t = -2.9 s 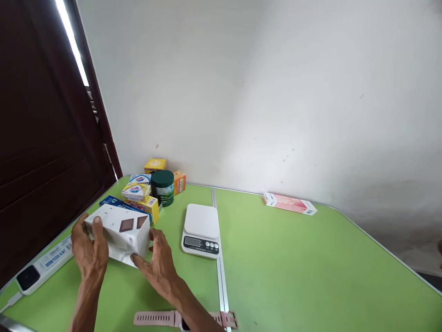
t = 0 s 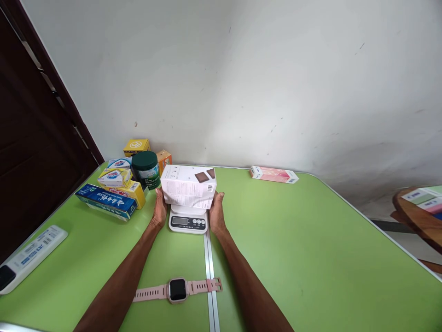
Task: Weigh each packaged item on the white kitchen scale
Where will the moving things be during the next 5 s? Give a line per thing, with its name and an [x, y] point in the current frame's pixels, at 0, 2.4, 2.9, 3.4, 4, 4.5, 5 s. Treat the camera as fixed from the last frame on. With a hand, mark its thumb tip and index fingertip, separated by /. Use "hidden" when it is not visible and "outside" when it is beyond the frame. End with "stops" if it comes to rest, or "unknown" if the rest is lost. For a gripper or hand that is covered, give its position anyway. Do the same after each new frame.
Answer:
large white carton with brown squares: [189, 186] [296, 181] [289, 176] stops
yellow and white soap box: [115, 177] [115, 177] [115, 177] [115, 177] [123, 180] [119, 175] [193, 195]
left hand: [155, 184]/[170, 180] [272, 193]/[267, 170] [269, 196]/[266, 180] [241, 186]/[230, 160] [124, 181]/[112, 167] [121, 183]/[112, 169] [192, 206]/[188, 188]
right hand: [222, 192]/[203, 185] [313, 185]/[308, 186] [283, 186]/[298, 189] [255, 202]/[260, 197] [130, 190]/[143, 179] [143, 191]/[151, 179] [220, 199]/[222, 196]

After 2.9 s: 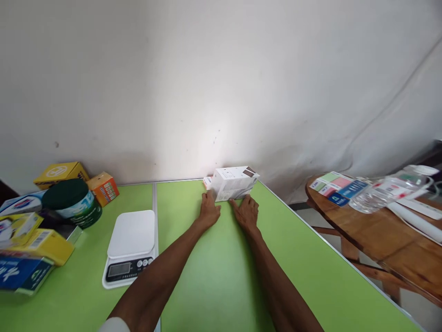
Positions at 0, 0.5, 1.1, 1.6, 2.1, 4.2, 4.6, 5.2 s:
yellow and white soap box: [17, 228] [17, 228] [29, 228] [12, 226] [137, 227] [136, 231] [136, 231] [132, 230]
left hand: [218, 208]/[215, 191] [170, 222]/[160, 188] [21, 235]/[5, 213] [8, 243]/outside [134, 244]/[129, 221] unknown
right hand: [229, 195]/[242, 194] [203, 220]/[211, 210] [30, 248]/[65, 219] [47, 248]/[72, 221] [165, 228]/[171, 220] [154, 223]/[152, 218] [140, 230]/[157, 206] [136, 242]/[132, 220]

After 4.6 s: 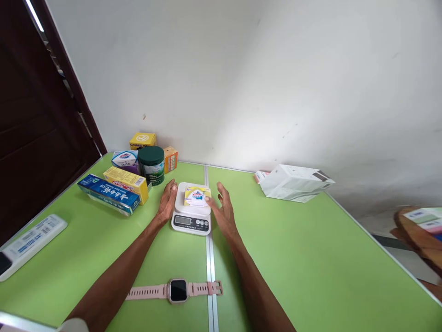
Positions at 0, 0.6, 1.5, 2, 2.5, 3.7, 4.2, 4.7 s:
yellow and white soap box: [198, 197] [197, 195] [336, 222] [338, 197] [316, 205] stops
blue toothpaste box: [108, 193] [108, 193] [108, 193] [108, 193] [108, 193] [124, 206] [187, 193] [197, 196]
right hand: [205, 196]/[215, 182] [195, 206]/[193, 188] [322, 225]/[330, 225] [320, 206]/[323, 201] unknown

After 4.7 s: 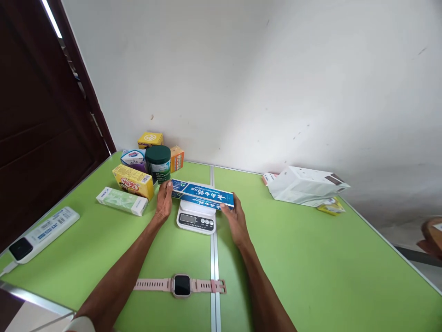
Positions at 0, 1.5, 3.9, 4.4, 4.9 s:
blue toothpaste box: [202, 196] [201, 196] [312, 210] stops
slim light green and white box: [122, 201] [122, 201] [122, 201] [130, 202] [134, 209]
left hand: [169, 181]/[173, 181] [167, 183]/[171, 181] [227, 220]/[222, 196] [108, 188]/[103, 185] [111, 192]/[114, 195]
right hand: [223, 201]/[229, 190] [238, 201]/[227, 196] [273, 214]/[305, 198] [143, 216]/[153, 194] [146, 221]/[148, 206]

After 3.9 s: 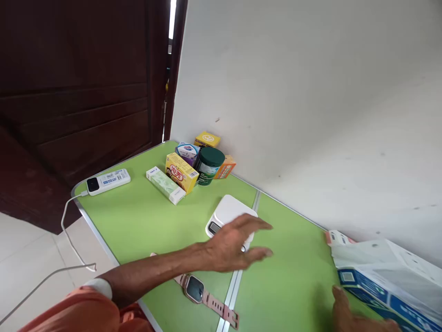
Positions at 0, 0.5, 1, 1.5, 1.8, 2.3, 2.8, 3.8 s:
slim light green and white box: [166, 184] [169, 185] [172, 193] [244, 213] [242, 211] stops
left hand: [275, 256]/[276, 227] [158, 165]/[154, 161] [160, 170]/[160, 173] [230, 195]/[226, 189] [219, 187]/[218, 185] [213, 186]/[215, 190] [215, 187]/[217, 192] [216, 189]/[217, 190]
right hand: [332, 283]/[403, 296] [179, 203]/[193, 188] [178, 208]/[185, 196] [259, 232]/[269, 220] [267, 227]/[276, 218] [288, 239]/[271, 228] [288, 239]/[269, 228] [282, 236]/[269, 226]

